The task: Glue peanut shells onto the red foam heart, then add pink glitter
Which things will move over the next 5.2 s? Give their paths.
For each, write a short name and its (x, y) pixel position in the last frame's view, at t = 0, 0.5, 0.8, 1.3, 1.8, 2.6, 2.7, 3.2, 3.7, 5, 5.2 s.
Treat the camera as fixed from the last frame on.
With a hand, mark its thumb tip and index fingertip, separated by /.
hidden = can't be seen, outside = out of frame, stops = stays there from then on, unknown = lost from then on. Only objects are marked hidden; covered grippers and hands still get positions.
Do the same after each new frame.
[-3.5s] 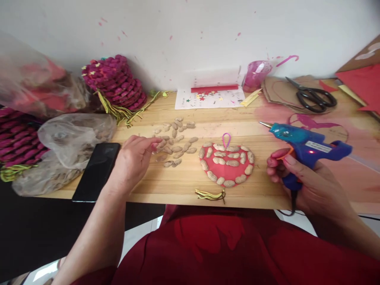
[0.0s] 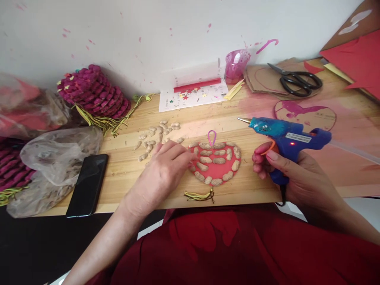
left hand: (192, 163)/(197, 160) (195, 165)/(201, 164) (197, 169)/(195, 165) (200, 166)/(206, 165) (201, 168)/(207, 168) (178, 156)/(182, 157) (173, 155)/(183, 155) (176, 159)/(185, 152) (186, 160)/(191, 158) (190, 158)/(194, 152) (191, 162)/(195, 153)

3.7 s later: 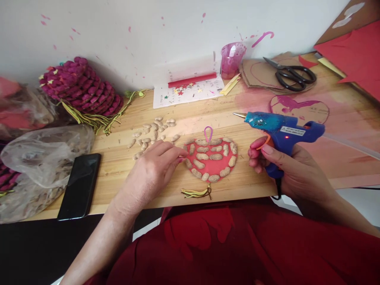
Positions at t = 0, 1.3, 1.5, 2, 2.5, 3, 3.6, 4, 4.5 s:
blue hot glue gun: (281, 131) (281, 131) (280, 131) (279, 131) (279, 130) (285, 134) (272, 176) (274, 182) (269, 180)
peanut shell: (199, 164) (199, 164) (199, 164) (201, 165) (201, 165) (192, 155) (192, 172) (198, 178) (197, 179)
left hand: (182, 158)/(187, 155) (186, 156)/(190, 149) (187, 159)/(191, 150) (200, 165)/(201, 165) (203, 163)/(203, 168) (193, 156)/(191, 152) (194, 175)/(193, 173) (199, 180)/(196, 177) (198, 180)/(195, 176)
right hand: (258, 146)/(255, 147) (258, 145)/(255, 147) (258, 144)/(253, 146) (257, 144)/(254, 147) (257, 145)/(253, 146) (273, 146)/(259, 150) (261, 199)/(250, 204) (260, 207)/(259, 216) (257, 204)/(264, 219)

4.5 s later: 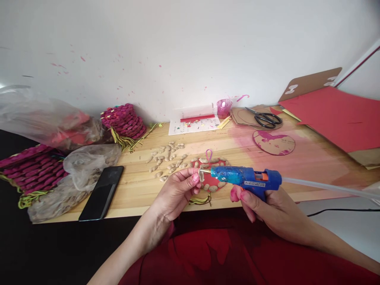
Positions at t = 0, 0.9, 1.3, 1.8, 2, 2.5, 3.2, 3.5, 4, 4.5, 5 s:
blue hot glue gun: (246, 178) (246, 175) (245, 175) (244, 177) (243, 181) (242, 184) (243, 181) (242, 181) (241, 179) (250, 160) (247, 159)
peanut shell: (201, 176) (200, 174) (199, 174) (198, 174) (195, 170) (196, 170) (195, 169) (194, 169) (194, 168) (206, 172) (205, 176)
left hand: (202, 177)/(199, 179) (201, 177)/(200, 176) (199, 176)/(199, 178) (199, 176)/(198, 178) (196, 174)/(194, 176) (197, 174)/(195, 177) (196, 172)/(192, 176) (195, 172)/(193, 175) (196, 172)/(193, 174) (202, 173)/(207, 172) (200, 175)/(205, 176)
right hand: (239, 192)/(247, 208) (238, 187)/(247, 205) (238, 188)/(243, 205) (236, 190)/(241, 207) (237, 193)/(248, 212) (236, 197)/(247, 215) (236, 194)/(247, 210) (236, 193)/(247, 210) (235, 193)/(244, 209) (243, 167)/(236, 176) (240, 166)/(229, 167)

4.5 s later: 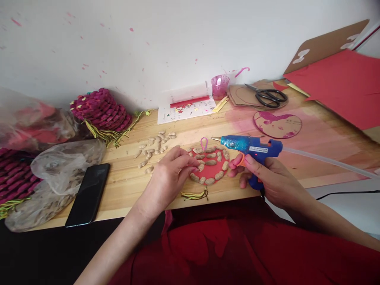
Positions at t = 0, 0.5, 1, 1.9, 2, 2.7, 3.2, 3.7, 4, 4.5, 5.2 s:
left hand: (196, 167)/(202, 166) (195, 168)/(200, 168) (195, 168)/(201, 169) (194, 168)/(201, 168) (191, 165)/(199, 165) (194, 168)/(200, 170) (195, 167)/(200, 171) (187, 181)/(202, 169) (196, 185)/(203, 170) (207, 189)/(203, 170) (210, 184)/(203, 171)
right hand: (243, 157)/(236, 167) (239, 155)/(227, 157) (239, 156)/(228, 158) (238, 156)/(228, 159) (238, 157)/(228, 159) (238, 156)/(227, 158) (238, 156)/(228, 158) (238, 157)/(229, 161) (238, 157)/(229, 162) (236, 157)/(231, 163) (236, 159)/(233, 165)

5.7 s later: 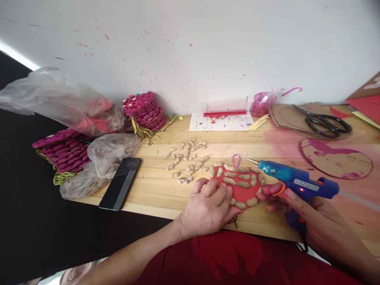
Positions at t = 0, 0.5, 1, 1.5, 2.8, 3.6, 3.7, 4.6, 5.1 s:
left hand: (240, 208)/(232, 190) (237, 206)/(232, 188) (227, 197)/(233, 189) (229, 198)/(233, 189) (235, 199)/(230, 190) (236, 199)/(231, 190) (235, 199)/(231, 190) (234, 199)/(232, 188) (232, 198)/(232, 189)

